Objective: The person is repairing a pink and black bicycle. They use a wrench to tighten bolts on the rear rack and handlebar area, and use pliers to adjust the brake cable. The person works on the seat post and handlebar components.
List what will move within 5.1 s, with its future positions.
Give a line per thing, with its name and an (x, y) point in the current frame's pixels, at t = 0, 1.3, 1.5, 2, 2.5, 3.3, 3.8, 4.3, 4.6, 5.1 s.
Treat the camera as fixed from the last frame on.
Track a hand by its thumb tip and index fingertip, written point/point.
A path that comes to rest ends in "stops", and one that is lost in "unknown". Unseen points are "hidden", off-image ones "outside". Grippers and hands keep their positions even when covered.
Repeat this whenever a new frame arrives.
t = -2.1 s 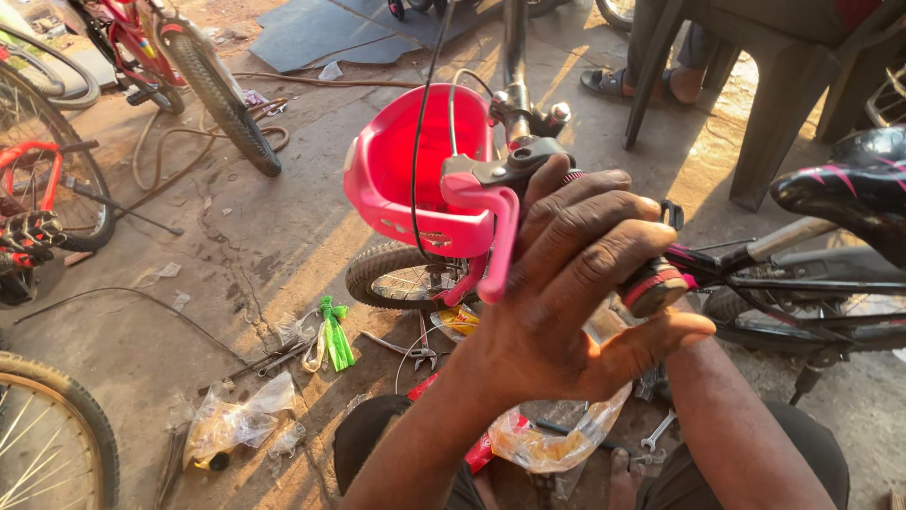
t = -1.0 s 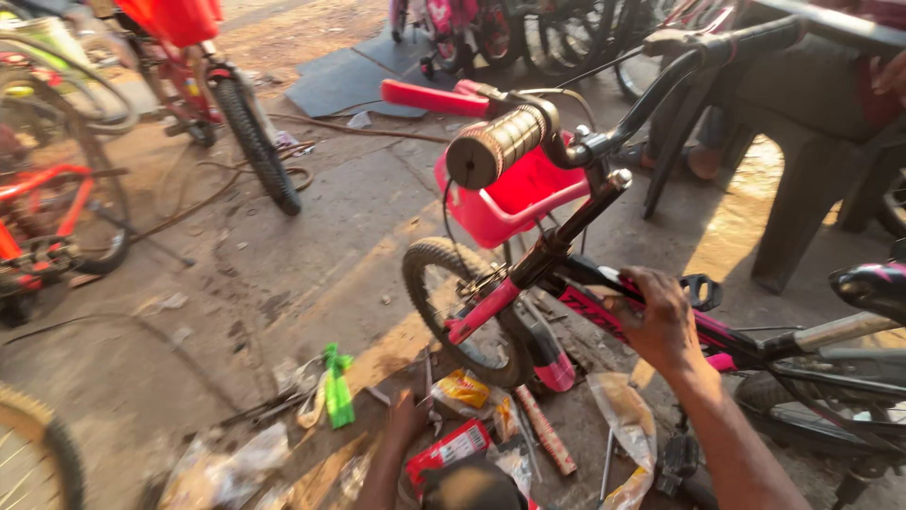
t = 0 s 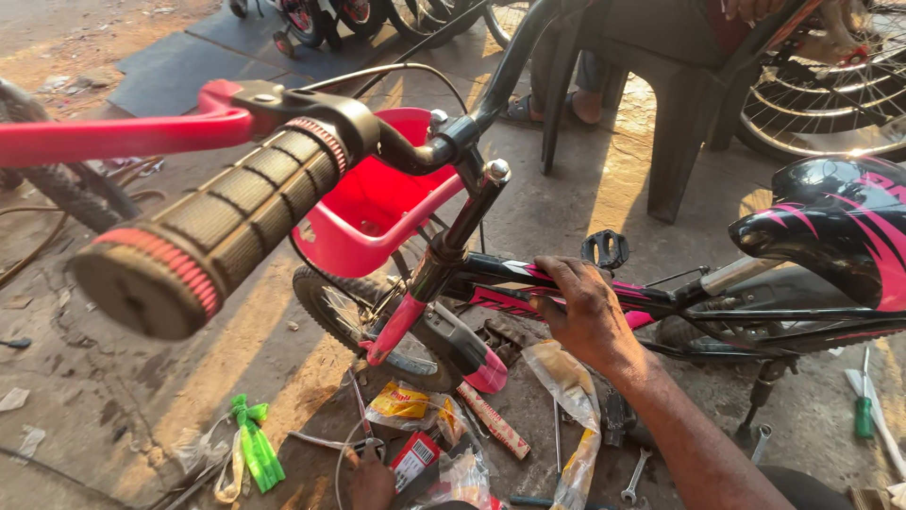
red-handled slip-joint pliers: (357, 432) (451, 432) (492, 412) (515, 368) (510, 372) (494, 390) (507, 388) (511, 386) (530, 415) (526, 408)
left hand: (389, 467)/(370, 441) (408, 393)/(431, 373) (484, 391)/(486, 378) (473, 382)/(479, 365) (486, 380)/(485, 358) (479, 375)/(480, 362) (490, 377)/(493, 370) (493, 374)/(493, 371) (514, 390)/(513, 377) (255, 394)/(111, 266)
right hand: (533, 302)/(540, 260) (496, 432)/(488, 382) (531, 424)/(525, 390) (559, 404)/(553, 371) (555, 414)/(543, 375) (523, 452)/(506, 410) (537, 437)/(521, 408) (531, 430)/(516, 416) (512, 454)/(489, 446) (528, 457)/(486, 382)

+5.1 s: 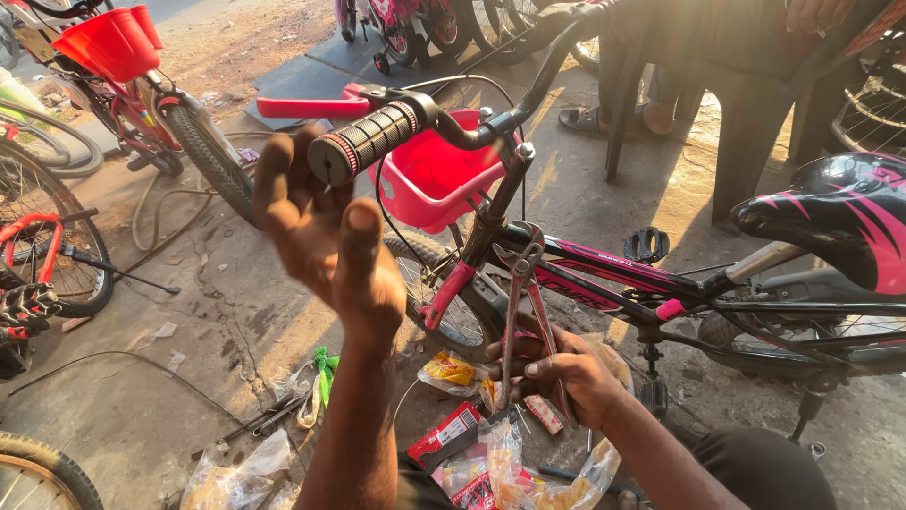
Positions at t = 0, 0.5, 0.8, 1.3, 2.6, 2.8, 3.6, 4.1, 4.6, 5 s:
pink and black bicycle: (616, 272) (605, 269) (602, 272) (596, 268) stops
red-handled slip-joint pliers: (527, 305) (510, 282) (508, 287) (499, 275) (498, 271) (500, 276) (506, 275) (502, 278) (505, 275) (509, 274)
left hand: (360, 217)/(296, 156) (483, 263)/(442, 222) (484, 262)/(452, 218) (481, 250)/(444, 228) (451, 191)/(432, 223) (458, 204)/(435, 221) (459, 216)/(436, 224) (453, 196)/(434, 212) (399, 186)/(402, 185) (393, 191)/(397, 189)
right hand: (537, 369)/(511, 318) (534, 347)/(491, 291) (535, 347)/(487, 297) (533, 344)/(474, 277) (517, 328)/(470, 283) (516, 317)/(478, 283) (511, 286)/(478, 289) (496, 295)/(465, 297) (524, 280)/(478, 279) (525, 274)/(481, 280)

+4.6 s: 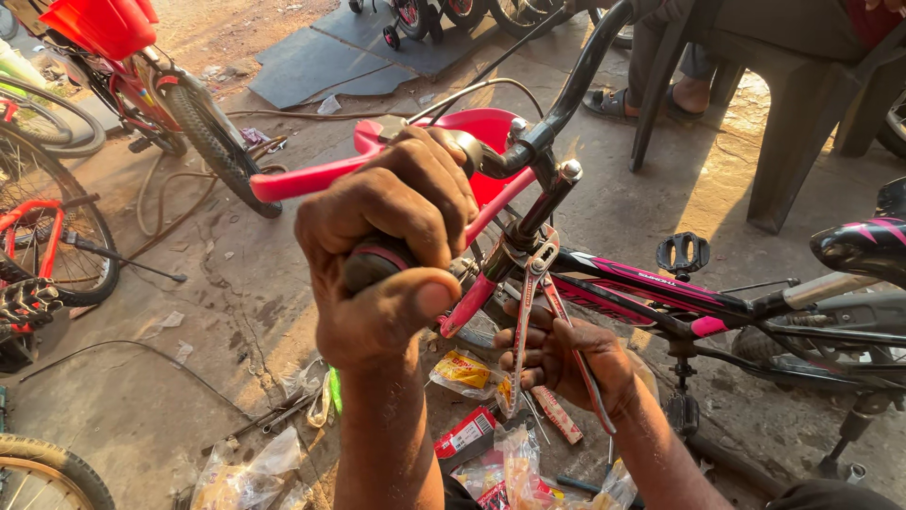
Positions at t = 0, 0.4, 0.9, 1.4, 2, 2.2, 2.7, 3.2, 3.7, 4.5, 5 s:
pink and black bicycle: (648, 288) (646, 291) (648, 297) (669, 320) (600, 335) (609, 313) (598, 304) (577, 255) (577, 260) (612, 324) (631, 399)
red-handled slip-joint pliers: (541, 305) (545, 304) (533, 305) (551, 384) (561, 433) (555, 425) (628, 258) (586, 214) (591, 211) (620, 290) (637, 335)
left hand: (448, 301)/(441, 260) (438, 310)/(433, 266) (473, 297)/(459, 262) outside/(761, 364) (523, 368)/(495, 314) (528, 385)/(497, 325) (545, 343)/(517, 296) (538, 334)/(508, 293) (564, 333)/(524, 303) (811, 480)/(722, 397) (502, 400)/(471, 347)
right hand: (565, 314)/(508, 306) (565, 306)/(511, 307) (546, 306)/(499, 303) (560, 373)/(543, 366) (561, 468)/(564, 460) (554, 449)/(550, 436) (668, 285)/(632, 231) (596, 241)/(573, 200) (594, 227)/(568, 194) (589, 315)/(595, 276) (622, 371)/(624, 357)

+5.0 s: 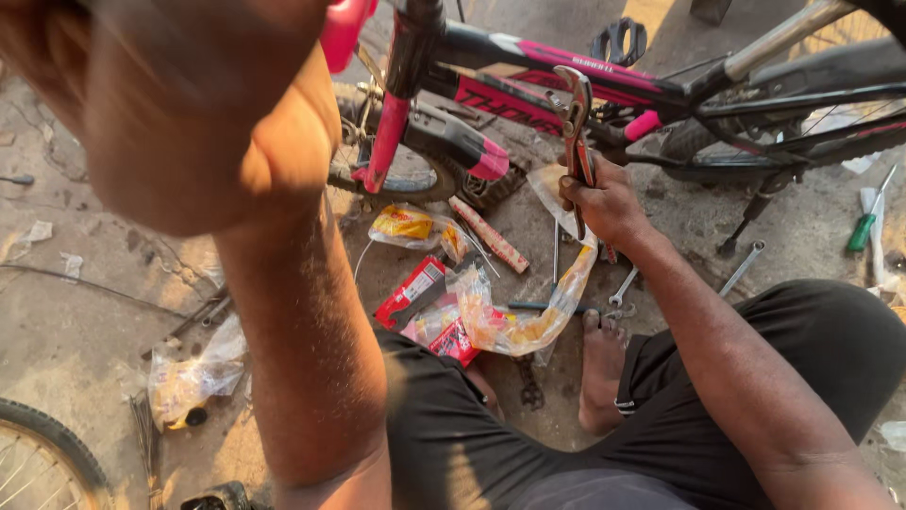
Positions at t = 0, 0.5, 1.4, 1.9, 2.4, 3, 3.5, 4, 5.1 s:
pink and black bicycle: (587, 82) (527, 104) (586, 72) (586, 72) (586, 27) outside outside (590, 65) (592, 77)
red-handled slip-joint pliers: (576, 142) (512, 179) (491, 187) (499, 147) (493, 103) (470, 106) (449, 108) (484, 95) (457, 114)
left hand: (393, 113)/(331, 45) (260, 161)/(244, 125) (475, 182)/(481, 176) (353, 149)/(280, 110) outside outside outside outside outside
right hand: (563, 182)/(564, 169) (517, 229)/(508, 210) (496, 235)/(488, 237) (491, 224)/(469, 192) (544, 134)/(494, 132) (444, 208)/(423, 190) (460, 149)/(410, 164) (518, 129)/(474, 127) (450, 180)/(427, 155)

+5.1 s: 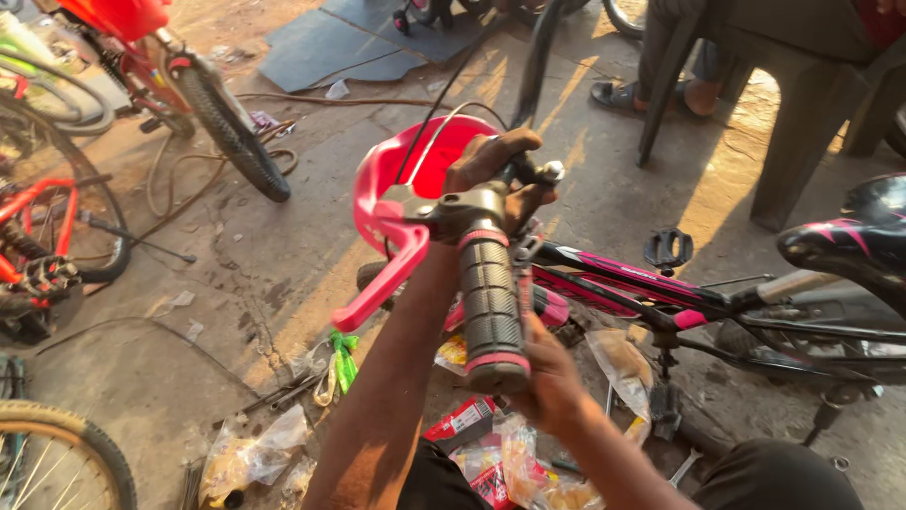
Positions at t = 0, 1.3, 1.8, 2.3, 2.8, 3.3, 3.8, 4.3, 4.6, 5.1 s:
pink and black bicycle: (630, 283) (632, 282) (633, 279) (635, 281) (631, 274) (642, 286) (640, 280) (651, 296) stops
red-handled slip-joint pliers: (525, 283) (551, 276) (522, 271) (558, 274) (532, 280) (543, 333) (612, 430) stops
left hand: (557, 190)/(535, 137) (558, 188)/(529, 138) (561, 189)/(530, 141) (544, 166)/(536, 137) (560, 188)/(532, 139) (561, 166)/(517, 136) (540, 146)/(544, 126) (548, 169)/(519, 161) (487, 257)/(508, 212) (439, 50)/(411, 67)
right hand: (511, 330)/(496, 305) (566, 302)/(539, 307) (502, 322)/(476, 327) (580, 293)/(542, 299) (533, 314)/(505, 311) (565, 367)/(548, 359) (609, 292)/(619, 267) (626, 295)/(628, 263) (629, 293)/(633, 262) (620, 300)/(629, 271)

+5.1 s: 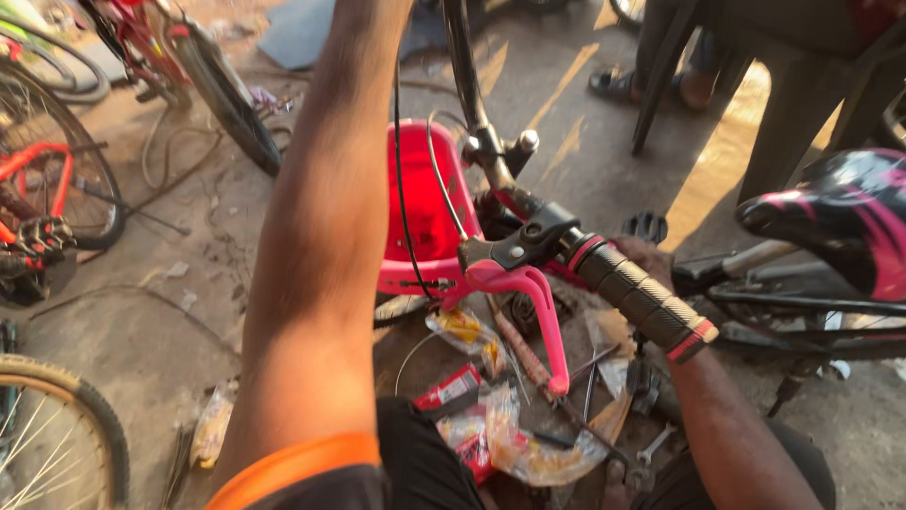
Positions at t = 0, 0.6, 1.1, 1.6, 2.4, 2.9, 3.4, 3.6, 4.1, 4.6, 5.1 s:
pink and black bicycle: (623, 262) (613, 257) (623, 266) (636, 256) (618, 243) (606, 257) (600, 260) (593, 258) (603, 250) (615, 263) (565, 256)
left hand: (419, 12)/(390, 28) (387, 67)/(373, 88) (307, 227)/(306, 222) (751, 414)/(779, 397) (613, 217)/(567, 221) (573, 315)/(527, 312) (563, 365)/(531, 364) (553, 363)/(523, 363) (566, 352)/(527, 354) (606, 334)/(568, 319) (593, 303)/(578, 272)
right hand: (594, 274)/(605, 245) (589, 269)/(607, 244) (595, 259)/(611, 237) (647, 249)/(654, 229) (624, 380)/(647, 359) (614, 377)/(638, 363) (608, 378)/(643, 362) (606, 373)/(638, 361) (647, 358)/(648, 356) (658, 352)/(653, 350) (622, 343)/(633, 346)

